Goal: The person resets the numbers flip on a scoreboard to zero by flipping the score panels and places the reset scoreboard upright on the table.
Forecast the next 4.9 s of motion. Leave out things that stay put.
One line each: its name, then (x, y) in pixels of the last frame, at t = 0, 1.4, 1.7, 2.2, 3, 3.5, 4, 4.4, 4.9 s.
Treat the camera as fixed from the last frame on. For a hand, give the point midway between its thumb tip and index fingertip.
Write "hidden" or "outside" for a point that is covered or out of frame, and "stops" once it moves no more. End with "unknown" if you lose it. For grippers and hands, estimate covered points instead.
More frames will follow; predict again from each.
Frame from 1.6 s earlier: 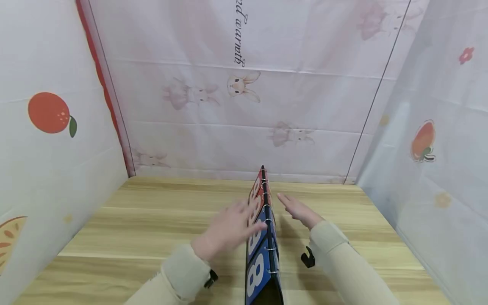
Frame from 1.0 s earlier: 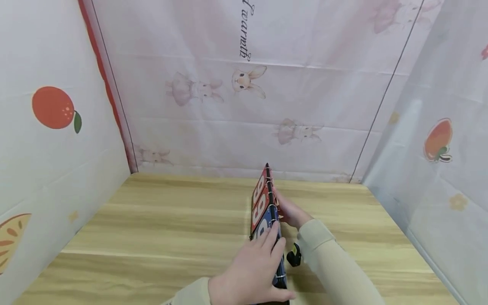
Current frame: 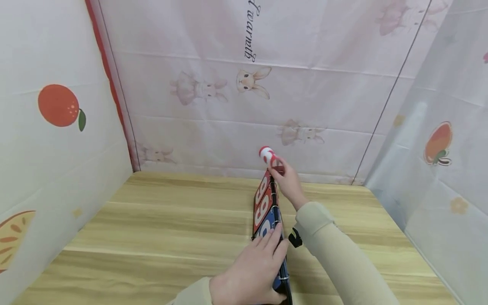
right hand: (269, 162) (269, 188) (269, 191) (279, 184) (268, 164) (257, 176) (268, 186) (275, 182) (277, 167)

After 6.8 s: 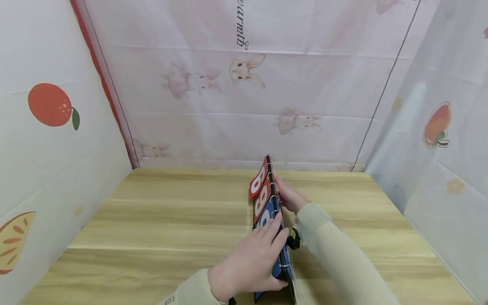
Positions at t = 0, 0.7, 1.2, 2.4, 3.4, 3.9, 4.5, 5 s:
right hand: (267, 178) (260, 156) (267, 160) (270, 156) (268, 180) (281, 159) (268, 155) (262, 164)

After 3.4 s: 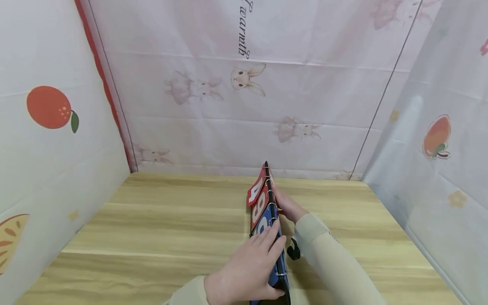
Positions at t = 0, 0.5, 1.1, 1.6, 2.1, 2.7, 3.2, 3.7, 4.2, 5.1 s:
right hand: (266, 186) (280, 166) (267, 161) (261, 170) (265, 183) (279, 162) (265, 161) (256, 177) (271, 173) (279, 175)

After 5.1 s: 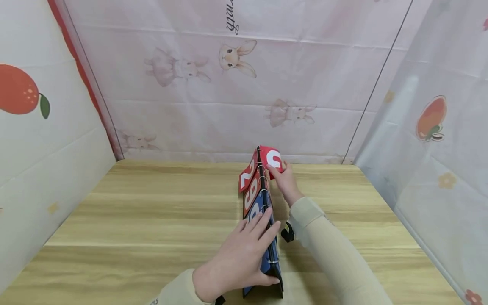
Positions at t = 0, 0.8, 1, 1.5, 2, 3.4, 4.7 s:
right hand: (272, 162) (258, 149) (256, 148) (246, 162) (245, 164) (273, 157) (247, 165)

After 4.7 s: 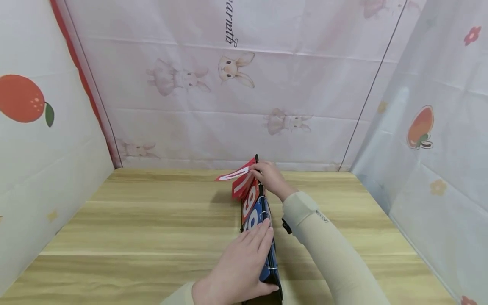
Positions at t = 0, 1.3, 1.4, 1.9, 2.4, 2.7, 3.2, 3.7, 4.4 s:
right hand: (246, 171) (246, 172) (246, 171) (269, 183) (261, 199) (261, 198) (265, 197) (278, 187) (263, 172)

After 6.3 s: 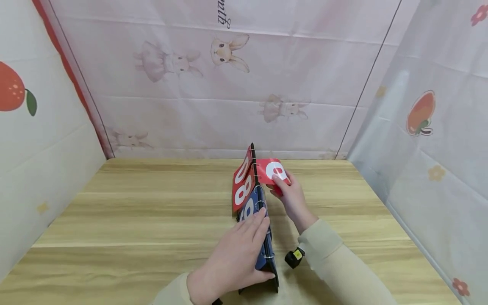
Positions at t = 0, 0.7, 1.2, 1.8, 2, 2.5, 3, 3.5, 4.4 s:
right hand: (273, 172) (257, 161) (251, 162) (243, 179) (256, 170) (258, 183) (271, 175) (256, 165) (244, 178)

